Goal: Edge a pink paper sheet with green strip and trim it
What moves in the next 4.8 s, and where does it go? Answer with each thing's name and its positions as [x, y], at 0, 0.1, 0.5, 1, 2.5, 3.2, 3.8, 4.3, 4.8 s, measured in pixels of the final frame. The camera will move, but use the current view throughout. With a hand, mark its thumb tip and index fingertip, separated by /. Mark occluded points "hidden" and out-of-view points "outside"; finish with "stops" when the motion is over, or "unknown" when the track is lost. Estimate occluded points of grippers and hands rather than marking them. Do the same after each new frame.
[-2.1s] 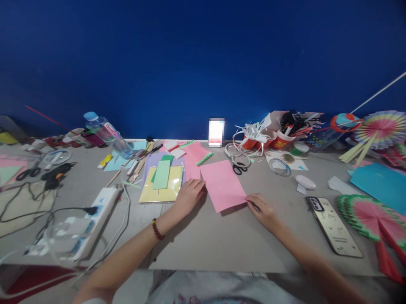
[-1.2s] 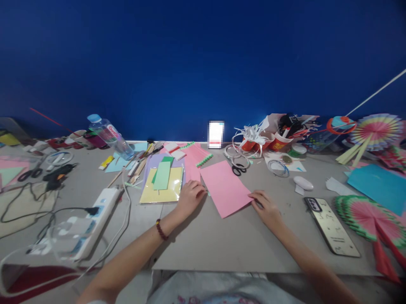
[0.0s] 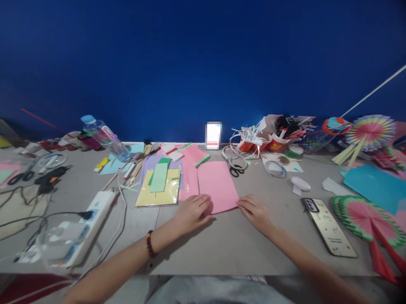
left hand: [212, 216]/[213, 203] [215, 222]/[217, 204] [213, 212]/[216, 204] [209, 214]/[211, 213] [234, 204]/[236, 207] [237, 205]/[236, 206] [236, 205]/[236, 207] [236, 205]/[237, 204] [236, 205]/[237, 203]
right hand: [242, 206]/[236, 205] [243, 208]/[237, 207] [243, 210]/[237, 207] [242, 210]/[237, 210] [244, 222]/[236, 208] stops

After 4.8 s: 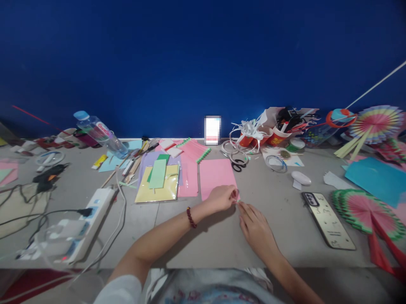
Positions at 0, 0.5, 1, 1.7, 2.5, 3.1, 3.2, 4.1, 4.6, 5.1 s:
left hand: [235, 200]/[236, 198] [236, 200]/[235, 195] [235, 201]/[235, 194] [230, 202]/[231, 199] [227, 202]/[230, 195] [229, 204]/[225, 199] [225, 205]/[223, 200] [215, 201]/[218, 193] [216, 204]/[214, 197] [211, 204]/[213, 202]
right hand: [242, 217]/[236, 205] [242, 217]/[237, 206] [243, 218]/[235, 205] [244, 217]/[235, 206] [245, 217]/[234, 206] [244, 218]/[233, 206] [242, 219]/[232, 206] [237, 219]/[230, 206] [235, 219]/[228, 206] [231, 219]/[225, 206]

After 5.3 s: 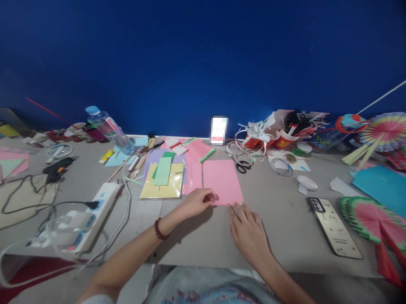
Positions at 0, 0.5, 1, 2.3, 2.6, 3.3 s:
left hand: [214, 203]/[217, 202] [208, 200]/[211, 201] [206, 201]/[211, 200] [224, 224]/[228, 209] [227, 227]/[229, 209] [224, 228]/[224, 209]

